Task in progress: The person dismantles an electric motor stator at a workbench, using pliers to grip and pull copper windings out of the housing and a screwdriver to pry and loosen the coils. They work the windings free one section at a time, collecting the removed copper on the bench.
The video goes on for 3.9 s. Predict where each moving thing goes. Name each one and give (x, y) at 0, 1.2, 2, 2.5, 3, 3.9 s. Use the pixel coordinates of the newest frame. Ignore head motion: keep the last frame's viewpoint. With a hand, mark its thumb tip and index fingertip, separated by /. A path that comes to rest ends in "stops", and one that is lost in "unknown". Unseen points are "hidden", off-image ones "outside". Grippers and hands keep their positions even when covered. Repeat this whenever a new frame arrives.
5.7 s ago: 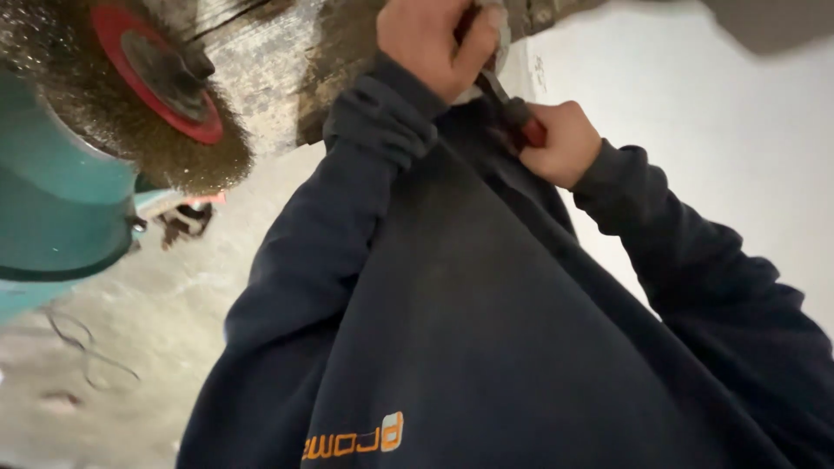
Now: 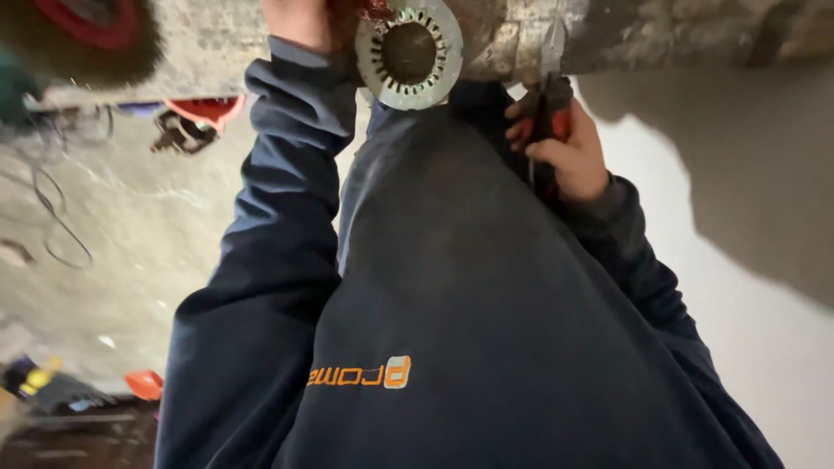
gray motor stator with copper windings: (409, 52) (345, 59) (292, 75) (301, 64) (309, 177) (293, 184)
red and black pliers: (550, 104) outside stops
left hand: outside (377, 118)/(279, 17) (206, 91)/(308, 46) (213, 89)/(323, 67) (236, 199)/(264, 172) (263, 131)/(343, 135)
right hand: (538, 153)/(530, 84) (458, 66)/outside (329, 125)/(331, 23) (350, 106)/(353, 21) (367, 177)/(344, 99) (417, 88)/(420, 66)

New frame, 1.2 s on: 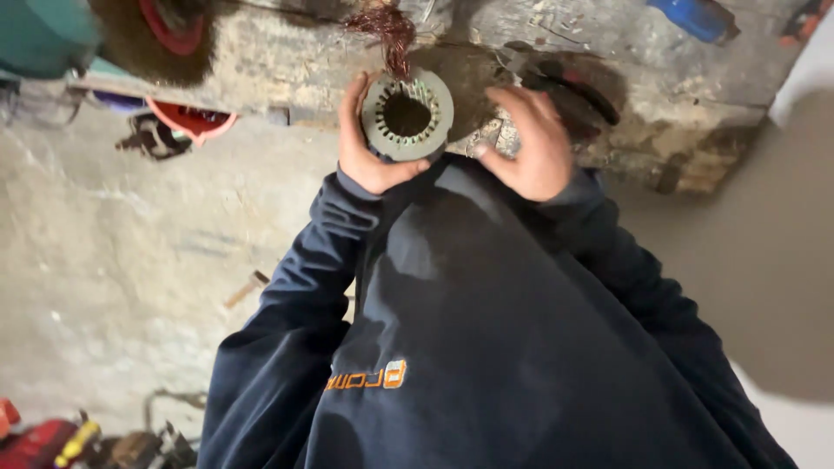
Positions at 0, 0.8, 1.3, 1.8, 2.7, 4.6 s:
gray motor stator with copper windings: (407, 115) (379, 120) (390, 114) (385, 203) (378, 206) (375, 205)
blue-handled screwdriver: (680, 13) hidden hidden hidden hidden (669, 140)
left hand: (422, 165)/(359, 74) (294, 120)/(384, 100) (306, 120)/(406, 119) (310, 214)/(323, 196) (375, 159)/(421, 173) (396, 126)/(416, 164)
right hand: (488, 134)/(500, 86) (415, 164)/(426, 89) (429, 152)/(435, 89) (439, 208)/(422, 146) (479, 146)/(481, 130) (812, 178)/(765, 173)

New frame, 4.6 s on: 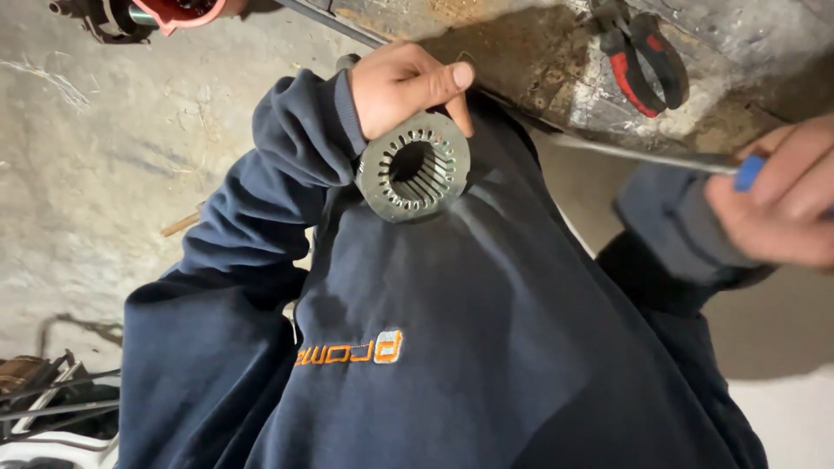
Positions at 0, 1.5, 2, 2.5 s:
gray motor stator with copper windings: (413, 165) (404, 174) (395, 180) (412, 175)
blue-handled screwdriver: (740, 169) (579, 220) (551, 178) (528, 132)
left hand: (469, 82)/(464, 130) (471, 100)/(454, 124) (442, 180)/(477, 170) (455, 154)/(459, 162)
right hand: outside/(793, 218) (790, 402)/(736, 311) (795, 350)/(696, 228) (695, 228)/(637, 66)

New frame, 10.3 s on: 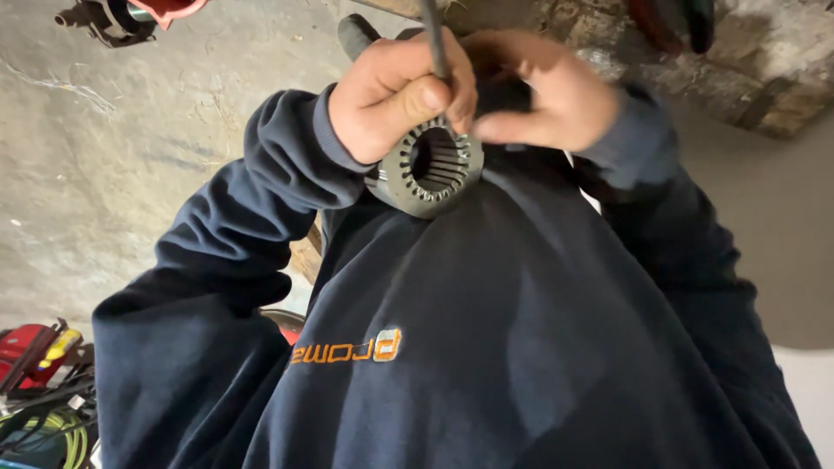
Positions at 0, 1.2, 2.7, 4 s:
gray motor stator with copper windings: (427, 163) (521, 170) (507, 8) outside
red and black pliers: (671, 21) (671, 21) outside (692, 80)
blue-handled screwdriver: (433, 29) hidden outside outside
left hand: (433, 99)/(448, 119) outside (576, 78)/(557, 48) (572, 190)/(614, 70)
right hand: (479, 130)/(470, 56) (532, 155)/(550, 98) (616, 20)/outside (587, 118)/(596, 82)

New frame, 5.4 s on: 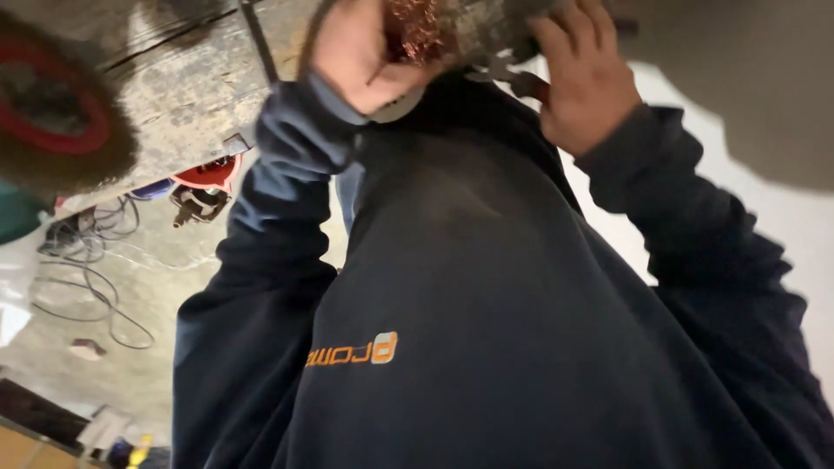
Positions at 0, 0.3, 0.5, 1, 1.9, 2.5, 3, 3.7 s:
gray motor stator with copper windings: (394, 86) (384, 82) (392, 82) (386, 54) (390, 75) (387, 76) (393, 65) (401, 52)
red and black pliers: (519, 73) (467, 46) (457, 47) (483, 78) (446, 142) (442, 140) (446, 111) (453, 128)
left hand: (439, 58)/outside (420, 40)/(413, 18) (424, 41)/(423, 21) (413, 34)/outside (405, 20)/outside (400, 37)/(402, 13) unknown
right hand: (538, 83)/(537, 14) (494, 43)/(479, 11) (488, 42)/(476, 25) (501, 78)/(503, 59) (456, 170)/(454, 143) (442, 166)/(460, 155) (456, 140)/(463, 129) (467, 147)/(457, 123)

